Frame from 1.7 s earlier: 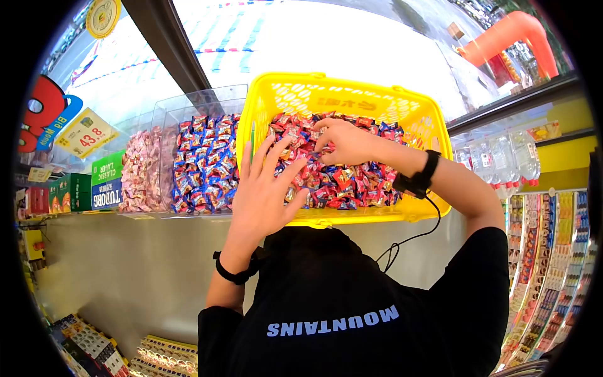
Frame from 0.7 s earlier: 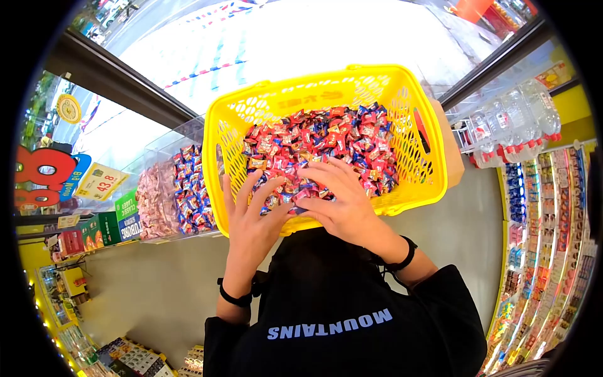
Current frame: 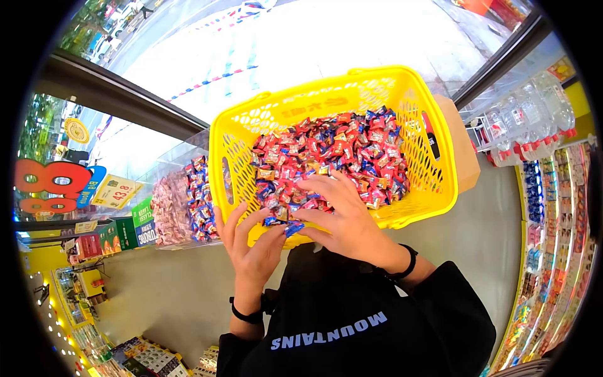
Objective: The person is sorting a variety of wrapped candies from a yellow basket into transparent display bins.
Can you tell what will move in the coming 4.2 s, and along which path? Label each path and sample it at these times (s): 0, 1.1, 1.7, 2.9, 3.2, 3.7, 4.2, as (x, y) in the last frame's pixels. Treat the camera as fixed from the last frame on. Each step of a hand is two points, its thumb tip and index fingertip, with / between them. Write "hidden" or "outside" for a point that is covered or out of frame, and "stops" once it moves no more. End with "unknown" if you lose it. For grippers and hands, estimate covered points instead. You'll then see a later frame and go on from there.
left hand: (281, 231)/(282, 228) (207, 207)/(205, 206) (214, 198)/(209, 183) (295, 210)/(292, 185) (294, 213)/(291, 186) (297, 213)/(288, 187) (304, 217)/(288, 187)
right hand: (306, 229)/(300, 216) (227, 227)/(225, 223) (232, 232)/(228, 222) (334, 217)/(325, 205) (340, 144)/(340, 136) (375, 153)/(375, 141) (324, 186)/(316, 172)

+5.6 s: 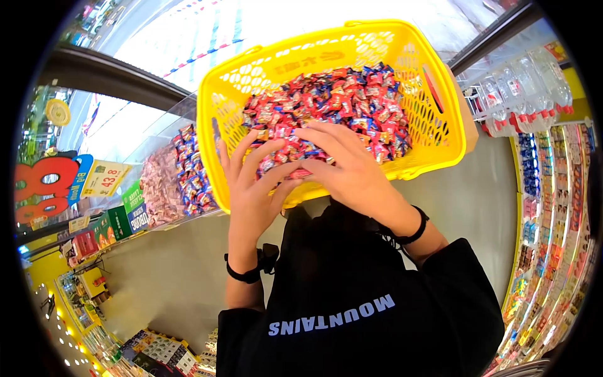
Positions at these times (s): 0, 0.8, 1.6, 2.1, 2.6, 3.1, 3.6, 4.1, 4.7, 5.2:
blue and red wrapped candy: (300, 174) (198, 200) hidden hidden hidden hidden hidden hidden hidden hidden
blue and red wrapped candy: hidden hidden hidden hidden hidden hidden (272, 145) (218, 194) (180, 211) (192, 203)
left hand: (295, 180)/(294, 167) (198, 203)/(191, 199) (254, 174)/(244, 147) (247, 174)/(248, 148) (240, 172)/(245, 144) (246, 173)/(247, 150) (243, 171)/(236, 154) (215, 200)/(202, 198) (164, 213)/(158, 213) (168, 222)/(160, 227)
right hand: (313, 174)/(310, 164) (295, 159)/(286, 136) (296, 176)/(289, 162) (289, 153)/(281, 147) (301, 173)/(294, 171) (303, 179)/(296, 175) (280, 152)/(282, 143) (228, 200)/(217, 188) (184, 212)/(184, 207) (195, 203)/(190, 195)

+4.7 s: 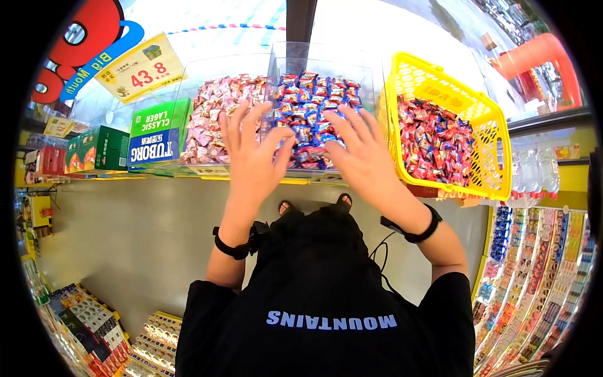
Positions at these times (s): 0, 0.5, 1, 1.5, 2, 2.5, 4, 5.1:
blue and red wrapped candy: (323, 151) (304, 152) hidden hidden hidden hidden hidden hidden
blue and red wrapped candy: hidden hidden hidden hidden hidden hidden (454, 164) (449, 177)
left hand: (291, 142)/(288, 138) (284, 157)/(269, 159) (368, 152)/(365, 147) (434, 144)/(444, 130) (429, 139)/(437, 127) (418, 134)/(437, 112) (440, 162)/(445, 159) (443, 185)/(448, 170)
right hand: (332, 155)/(336, 149) (307, 154)/(306, 142) (416, 177)/(418, 159) (466, 181)/(472, 165) (475, 180)/(477, 165) (414, 166)/(407, 153) (457, 173)/(458, 161) (453, 181)/(456, 176)

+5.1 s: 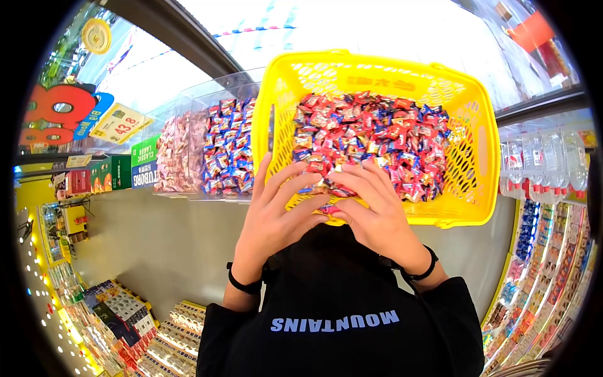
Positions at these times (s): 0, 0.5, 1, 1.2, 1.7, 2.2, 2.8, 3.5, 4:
blue and red wrapped candy: (329, 209) (207, 170) hidden hidden hidden hidden hidden hidden hidden
blue and red wrapped candy: hidden hidden hidden hidden hidden hidden hidden (424, 162) (436, 200)
left hand: (323, 218)/(321, 201) (206, 175)/(199, 168) (201, 171)/(196, 156) (202, 172)/(199, 158) (278, 199)/(278, 172) (375, 201)/(382, 171) (420, 177)/(449, 150) (415, 165)/(421, 151) (432, 213)/(437, 196)
right hand: (337, 214)/(342, 207) (309, 187)/(312, 176) (314, 182)/(318, 172) (317, 181)/(321, 173) (302, 207)/(298, 189) (402, 229)/(417, 208) (461, 188)/(470, 171) (462, 189)/(472, 174) (443, 210)/(447, 197)

